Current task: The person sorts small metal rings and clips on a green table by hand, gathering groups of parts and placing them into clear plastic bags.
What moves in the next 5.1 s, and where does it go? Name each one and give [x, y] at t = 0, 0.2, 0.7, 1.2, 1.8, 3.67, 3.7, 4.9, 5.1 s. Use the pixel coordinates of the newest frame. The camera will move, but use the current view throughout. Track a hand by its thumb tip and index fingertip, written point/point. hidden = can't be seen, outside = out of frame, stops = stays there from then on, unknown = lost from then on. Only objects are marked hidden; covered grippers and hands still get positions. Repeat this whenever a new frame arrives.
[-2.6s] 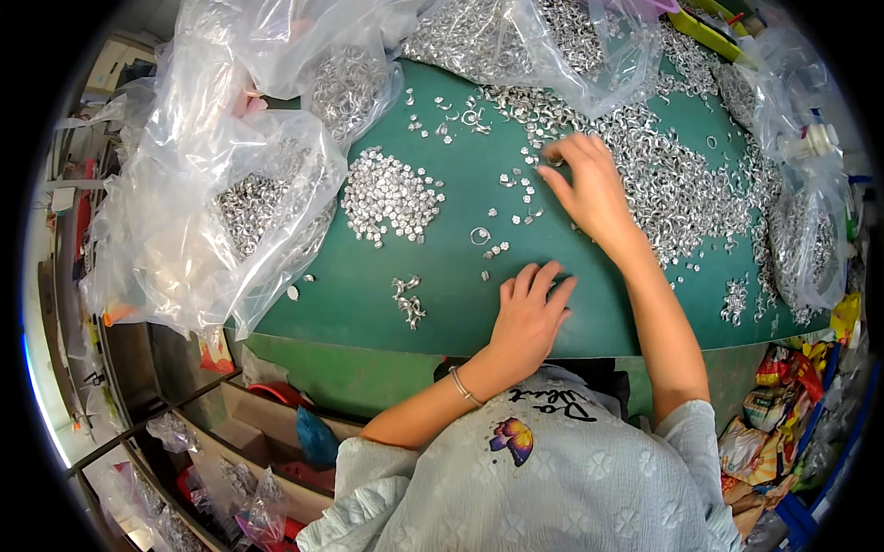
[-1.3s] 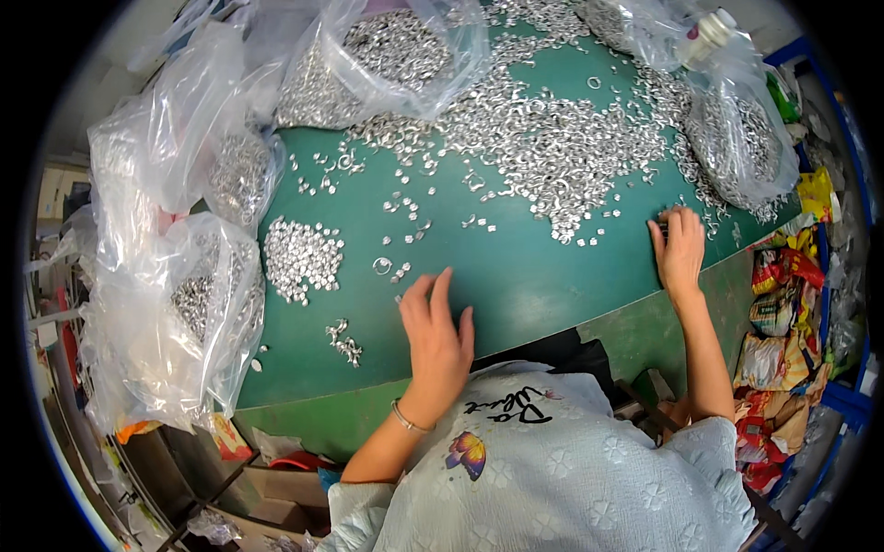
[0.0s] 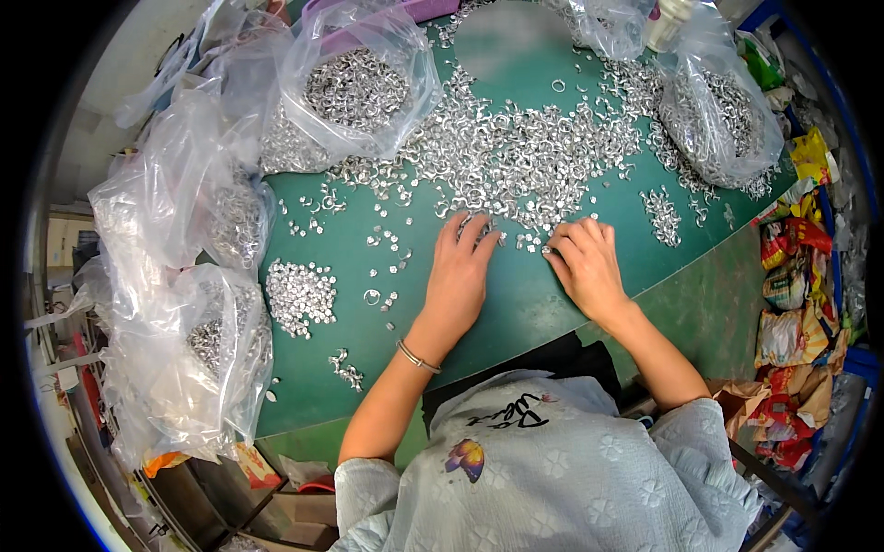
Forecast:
pile of silver metal rings and clips: [518, 155] [518, 155] [518, 155] [518, 155] [522, 145] [541, 116] [540, 116] [534, 113] [539, 118]
left hand: [482, 258]/[496, 232] [482, 256]/[494, 231] [491, 254]/[499, 231] [496, 245]/[482, 200] [492, 252]/[506, 216] [410, 266]/[413, 244] [398, 261]/[401, 239] [466, 309]/[471, 276] [455, 327]/[465, 298]
right hand: [550, 253]/[551, 245] [546, 250]/[547, 244] [547, 252]/[549, 239] [743, 209]/[748, 205] [523, 254]/[525, 210] [468, 186]/[449, 157] [474, 187]/[454, 159] [466, 226]/[455, 190] [508, 267]/[482, 247]

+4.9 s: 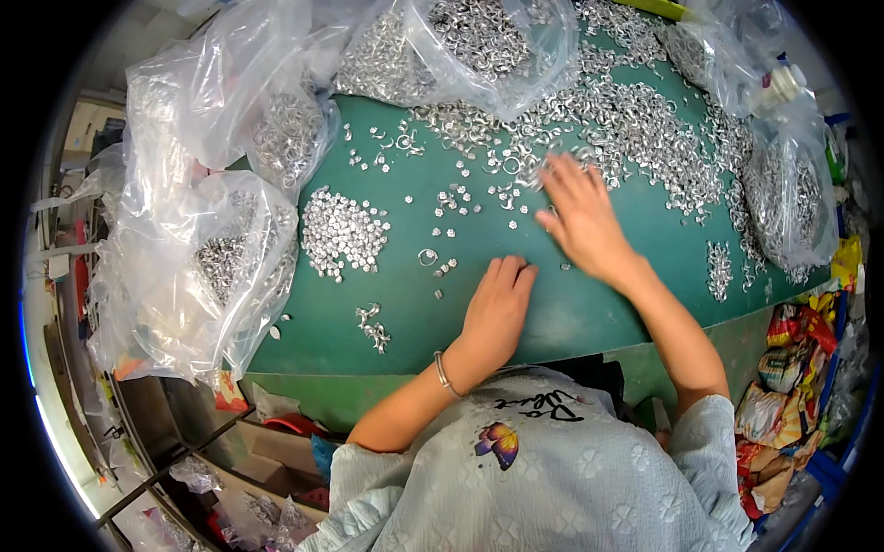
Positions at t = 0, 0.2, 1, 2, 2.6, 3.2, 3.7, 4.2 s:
left hand: [516, 297]/[533, 265] [501, 312]/[521, 286] [493, 324]/[513, 302] [494, 327]/[498, 305] [507, 320]/[501, 289] [509, 336]/[516, 312] [482, 350]/[496, 323] [492, 342]/[513, 314]
right hand: [541, 214]/[542, 174] [569, 268]/[552, 240] [591, 254]/[585, 229] [513, 302]/[508, 282] [495, 254]/[486, 235] [501, 261]/[483, 237] [505, 238]/[486, 217] [547, 276]/[537, 249]

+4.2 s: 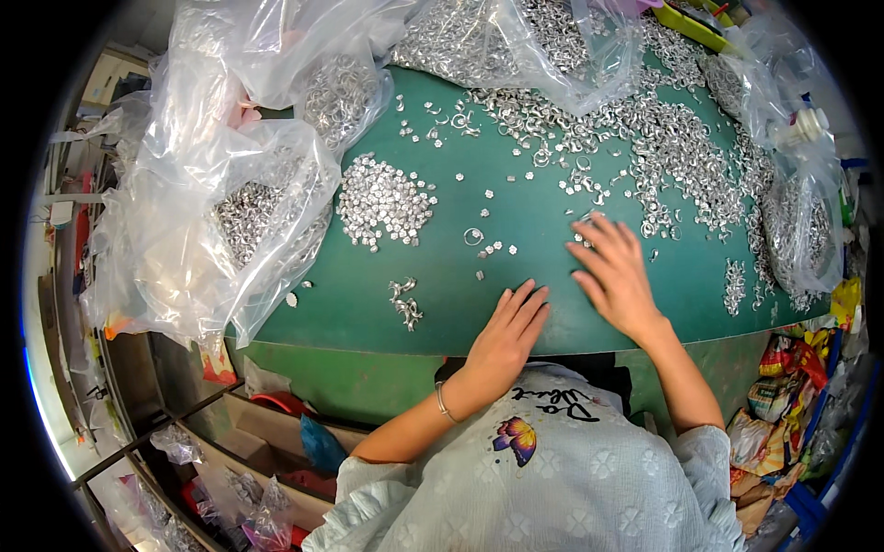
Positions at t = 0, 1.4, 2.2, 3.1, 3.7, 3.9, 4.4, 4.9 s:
left hand: [520, 331]/[544, 305] [508, 344]/[535, 325] [525, 275]/[540, 242] [526, 329]/[535, 313] [518, 335]/[548, 317] [528, 333]/[558, 314] [551, 331]/[583, 303] [607, 300]/[636, 271]
right hand: [578, 272]/[573, 244] [592, 195]/[595, 185] [570, 221]/[570, 217] [600, 261]/[607, 235] [621, 212]/[650, 189] [561, 224]/[579, 187] [584, 177]/[588, 149] [649, 226]/[647, 201]

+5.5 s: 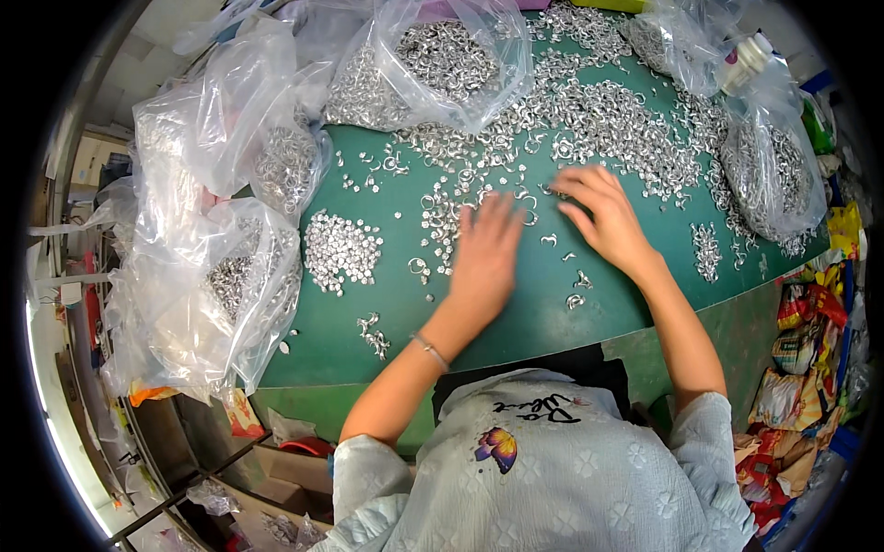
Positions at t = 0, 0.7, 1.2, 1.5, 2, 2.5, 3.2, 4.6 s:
small bunch of silver clips: [577, 291] [577, 291] [577, 291] [577, 291] [577, 291] [577, 291] [577, 291] [374, 340]
left hand: [502, 244]/[519, 208] [515, 182]/[511, 173] [519, 214]/[523, 194] [545, 244]/[547, 227] [529, 234]/[533, 209] [528, 229]/[531, 216] [546, 276]/[567, 255] [381, 330]/[373, 322]
right hand: [562, 213]/[560, 201] [598, 195]/[600, 185] [598, 236]/[597, 208] [594, 240]/[594, 225] [576, 238]/[575, 225] [602, 194]/[599, 179] [580, 231]/[580, 226] [666, 233]/[674, 227]

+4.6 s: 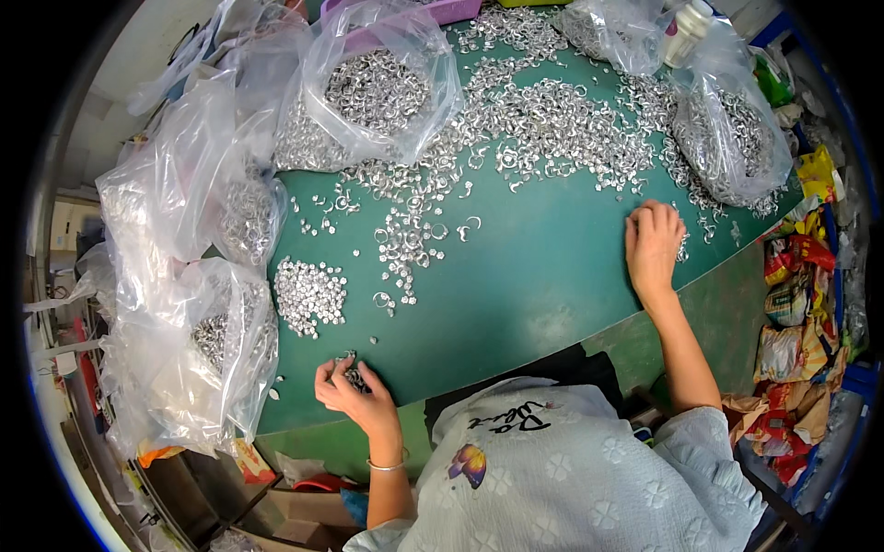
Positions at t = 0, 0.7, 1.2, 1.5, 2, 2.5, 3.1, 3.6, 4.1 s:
left hand: [361, 364]/[352, 357] [465, 192]/[467, 171] [494, 260]/[498, 225] [491, 269]/[493, 231] [515, 279]/[528, 251] [497, 279]/[498, 250] [508, 309]/[513, 293] [496, 310]/[498, 294] [524, 316]/[523, 293]
right hand: [629, 221]/[636, 214] [536, 270]/[524, 241] [568, 269]/[558, 242] [558, 260]/[557, 222] [580, 224]/[575, 203] [542, 284]/[545, 280] [574, 228]/[579, 225] [589, 227]/[590, 221] [556, 244]/[560, 236]

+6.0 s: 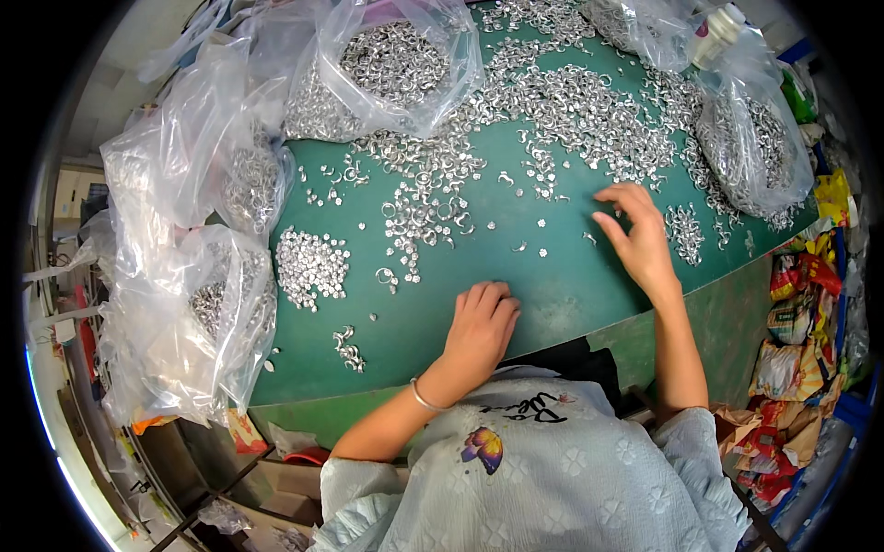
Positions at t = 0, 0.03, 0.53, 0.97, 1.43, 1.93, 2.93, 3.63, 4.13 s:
curved silver clip: hidden hidden hidden hidden hidden [524, 257] [439, 269] [429, 294] [429, 294]
left hand: [514, 320]/[519, 303] [508, 322]/[514, 306] [498, 318]/[498, 286] [499, 186]/[502, 172] [522, 256]/[527, 237] [517, 267]/[522, 250] [437, 282]/[431, 266] [504, 383]/[515, 374] [481, 349]/[498, 349]
right hand: [595, 215]/[598, 195] [588, 214]/[591, 193] [572, 198]/[580, 187] [568, 205]/[559, 185] [588, 233]/[585, 214] [572, 269]/[564, 239] [522, 300]/[517, 270] [538, 322]/[536, 304] [491, 387]/[472, 379]

